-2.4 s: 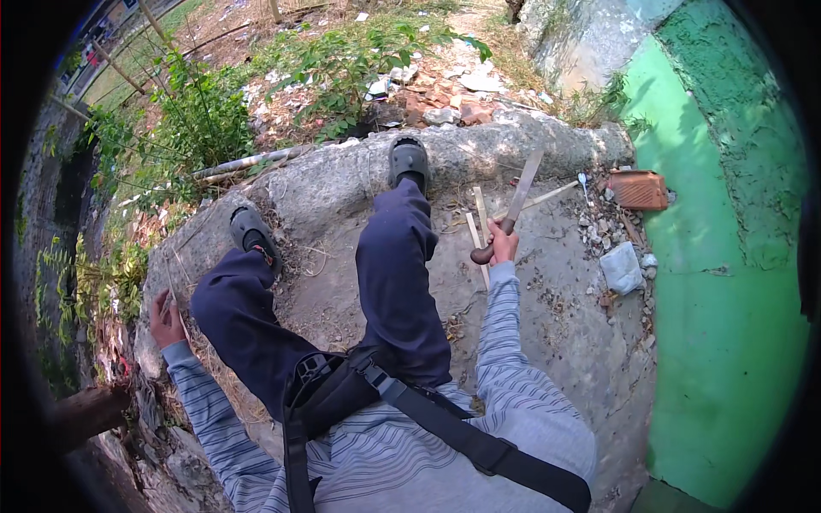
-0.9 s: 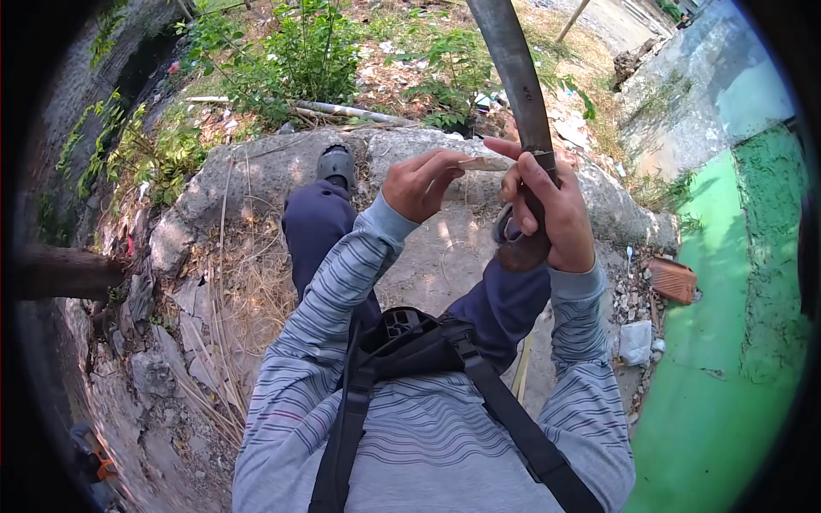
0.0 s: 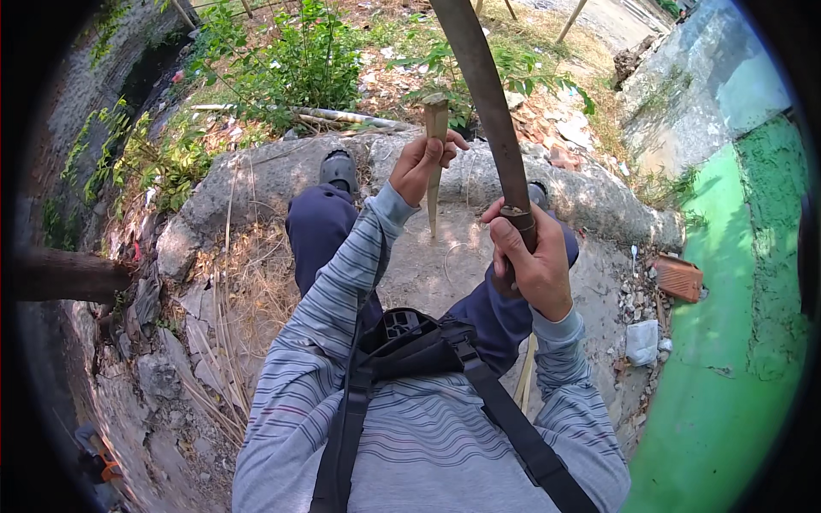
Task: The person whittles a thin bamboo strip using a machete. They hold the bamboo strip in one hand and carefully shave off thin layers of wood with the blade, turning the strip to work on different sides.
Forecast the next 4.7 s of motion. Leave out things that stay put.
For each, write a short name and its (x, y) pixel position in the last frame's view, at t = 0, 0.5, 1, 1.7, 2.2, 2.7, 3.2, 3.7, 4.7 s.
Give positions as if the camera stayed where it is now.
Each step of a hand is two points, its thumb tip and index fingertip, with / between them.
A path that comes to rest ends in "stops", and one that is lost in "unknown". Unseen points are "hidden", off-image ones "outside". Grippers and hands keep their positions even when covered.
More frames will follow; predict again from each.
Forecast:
machete with wooden handle: (493, 115) (467, 123) (460, 131) (452, 137) (457, 136) (453, 135) (509, 126) (609, 132) (547, 128)
flat bamboo strip: (435, 160) (434, 163) (436, 163) (437, 164) (439, 165) (440, 165) (474, 159) (534, 114) (501, 152)
left hand: (434, 136)/(461, 145) (434, 142)/(461, 156) (431, 142)/(458, 152) (431, 154)/(456, 152) (432, 151)/(454, 153) (432, 154)/(457, 156) (487, 191)/(479, 174) (523, 129)/(502, 146) (491, 167)/(476, 174)
right hand: (495, 219)/(490, 220) (467, 235)/(475, 233) (460, 245)/(476, 235) (457, 246)/(477, 232) (459, 248)/(477, 233) (469, 246)/(487, 216) (521, 248)/(524, 240) (565, 247)/(563, 244) (537, 274)/(541, 268)

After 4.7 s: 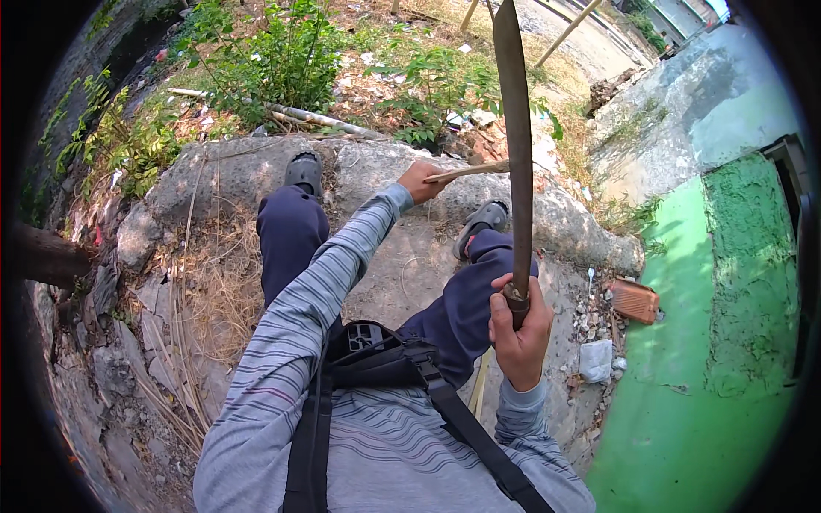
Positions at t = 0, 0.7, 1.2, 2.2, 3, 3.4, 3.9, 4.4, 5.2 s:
machete with wooden handle: (520, 154) (474, 157) (468, 156) (453, 157) (453, 159) (458, 160) (454, 161) (494, 160) (613, 174)
flat bamboo strip: (467, 171) (435, 183) (431, 181) (425, 180) (424, 181) (426, 180) (426, 180) (447, 182) (512, 167)
left hand: (456, 184)/(441, 190) (439, 183)/(427, 190) (438, 182)/(417, 188) (439, 181)/(412, 192) (433, 183)/(419, 193) (432, 181)/(420, 190) (434, 182)/(419, 191) (439, 185)/(435, 187) (463, 152)/(450, 166)
right hand: (497, 294)/(501, 288) (465, 309)/(475, 301) (460, 306)/(470, 295) (455, 306)/(466, 294) (456, 306)/(466, 294) (458, 304)/(468, 293) (456, 305)/(468, 293) (477, 310)/(484, 304) (529, 308)/(530, 303)

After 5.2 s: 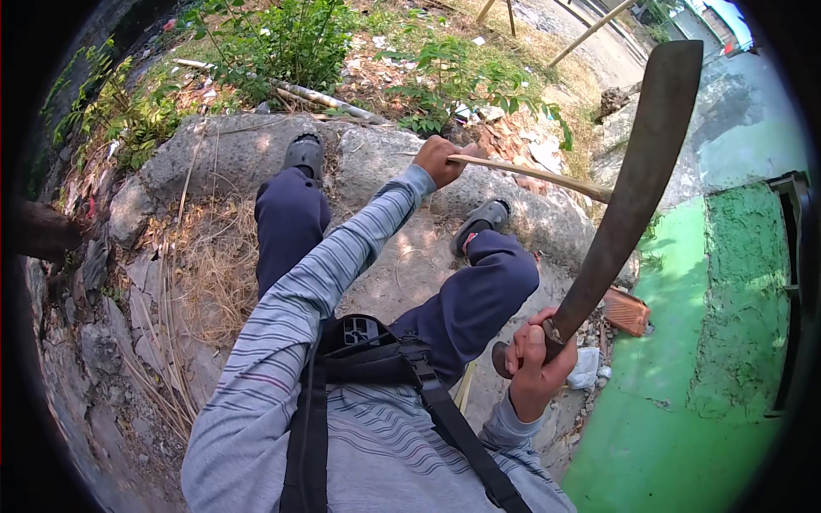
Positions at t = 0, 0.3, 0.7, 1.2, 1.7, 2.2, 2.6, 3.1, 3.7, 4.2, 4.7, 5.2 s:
machete with wooden handle: (635, 199) (550, 186) (555, 183) (574, 214) (569, 202) (615, 206) (584, 197) (596, 196) (569, 180) (682, 187) (575, 153) (629, 173)
flat bamboo strip: (523, 171) (478, 174) (483, 164) (490, 207) (492, 192) (522, 184) (478, 193) (495, 193) (447, 179) (501, 141) (456, 131) (482, 163)
left hand: (474, 150)/(459, 163) (450, 161)/(437, 172) (453, 165)/(444, 166) (451, 211)/(450, 212) (445, 220)/(444, 189) (439, 206)/(442, 198) (409, 234)/(396, 173) (410, 234)/(399, 191) (351, 161)/(340, 130) (349, 152)/(340, 123) (341, 144)/(326, 119) (360, 151)/(345, 122)
right hand: (534, 327)/(535, 321) (499, 305)/(500, 307) (502, 298)/(501, 298) (531, 337)/(526, 335) (534, 306)/(525, 306) (577, 318)/(563, 314) (559, 284)/(544, 291) (585, 276)/(569, 282) (564, 262)/(551, 270) (664, 285)/(636, 286) (572, 236)/(560, 248) (643, 268)/(624, 278)

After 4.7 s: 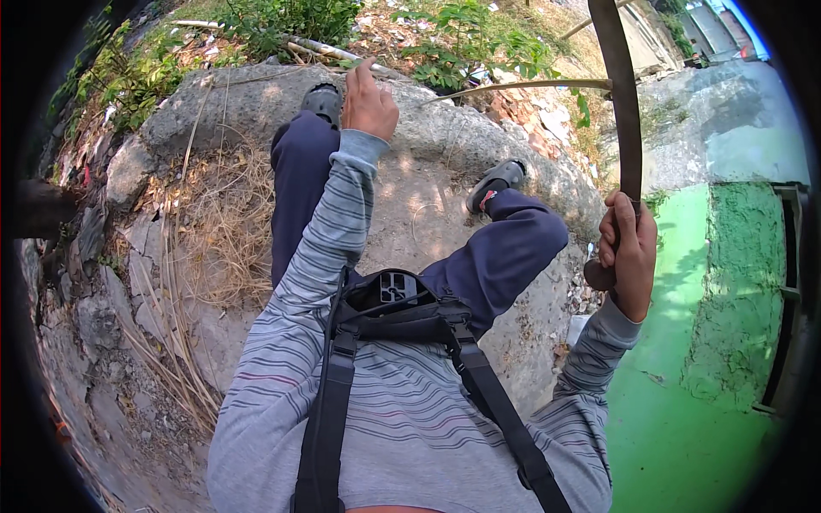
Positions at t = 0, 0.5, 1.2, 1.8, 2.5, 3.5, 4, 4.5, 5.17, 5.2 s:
machete with wooden handle: (627, 122) (672, 146) (698, 165) (658, 116) (615, 112) (632, 123) (598, 120) (611, 121) (769, 187) (776, 188)
flat bamboo strip: (520, 85) (543, 117) (555, 117) (542, 93) (535, 116) (532, 108) (527, 104) (530, 89) (640, 63) (641, 55)
left hand: (384, 88)/(368, 62) (402, 96)/(387, 67) (407, 98)/(391, 68) (398, 98)/(381, 69) (401, 99)/(383, 67) (397, 94)/(376, 65) (393, 95)/(374, 66) (384, 87)/(367, 59) stops
right hand: (622, 194)/(608, 204) (680, 229)/(662, 237) (692, 240)/(670, 243) (661, 185)/(645, 195) (615, 165)/(602, 177) (625, 180)/(610, 186) (592, 168)/(584, 182) (604, 166)/(593, 179) (738, 240)/(712, 216) (752, 252)/(729, 224)

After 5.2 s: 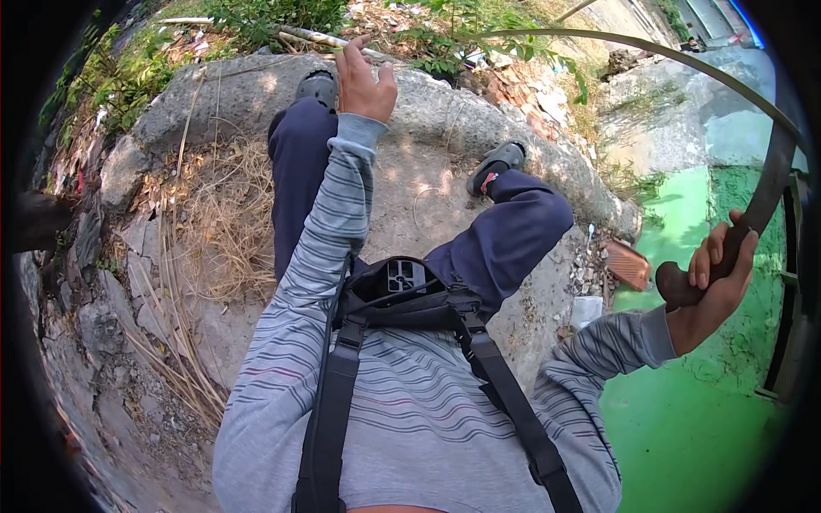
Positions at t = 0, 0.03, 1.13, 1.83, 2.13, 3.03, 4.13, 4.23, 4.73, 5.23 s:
machete with wooden handle: (775, 173) (781, 174) (669, 67) (640, 74) (727, 107) (604, 84) (665, 87) (592, 80) (734, 115) (631, 95)
flat bamboo strip: (648, 46) (649, 39) (576, 33) (577, 55) (654, 57) (552, 73) (606, 40) (542, 64) (631, 36) (559, 64)
left hand: (385, 64)/(364, 39) (384, 64)/(362, 40) (384, 67)/(363, 40) (413, 104)/(404, 83) (420, 148)/(411, 132) (412, 149)/(400, 134) stops
right hand: (746, 223)/(720, 199) (759, 236)/(736, 207) (669, 120)/(644, 123) (644, 141)/(624, 147) (717, 183)/(695, 173) (603, 136)/(586, 142) (652, 133)/(631, 134) (583, 126)/(569, 132) (708, 172)/(683, 155) (622, 136)/(602, 136)

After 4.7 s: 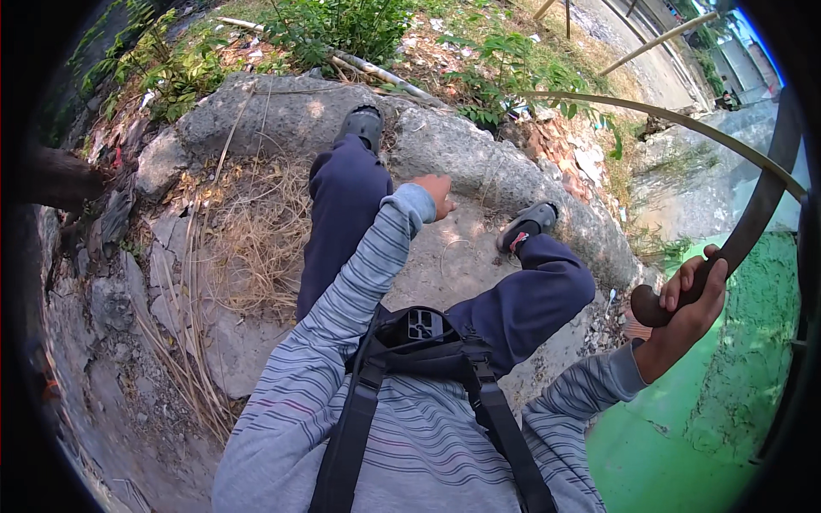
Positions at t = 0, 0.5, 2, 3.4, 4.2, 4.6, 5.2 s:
machete with wooden handle: (762, 205) (666, 177) (638, 150) (628, 145) (675, 132) (589, 154) (693, 189)
flat bamboo strip: (673, 118) (601, 139) (601, 134) (613, 121) (665, 86) (584, 133) (677, 133)
right hand: (728, 264)/(707, 245) (651, 220)/(632, 217) (621, 204)/(604, 204) (599, 179)/(588, 189) (643, 149)/(625, 163) (560, 185)/(551, 197) (676, 223)/(649, 217)

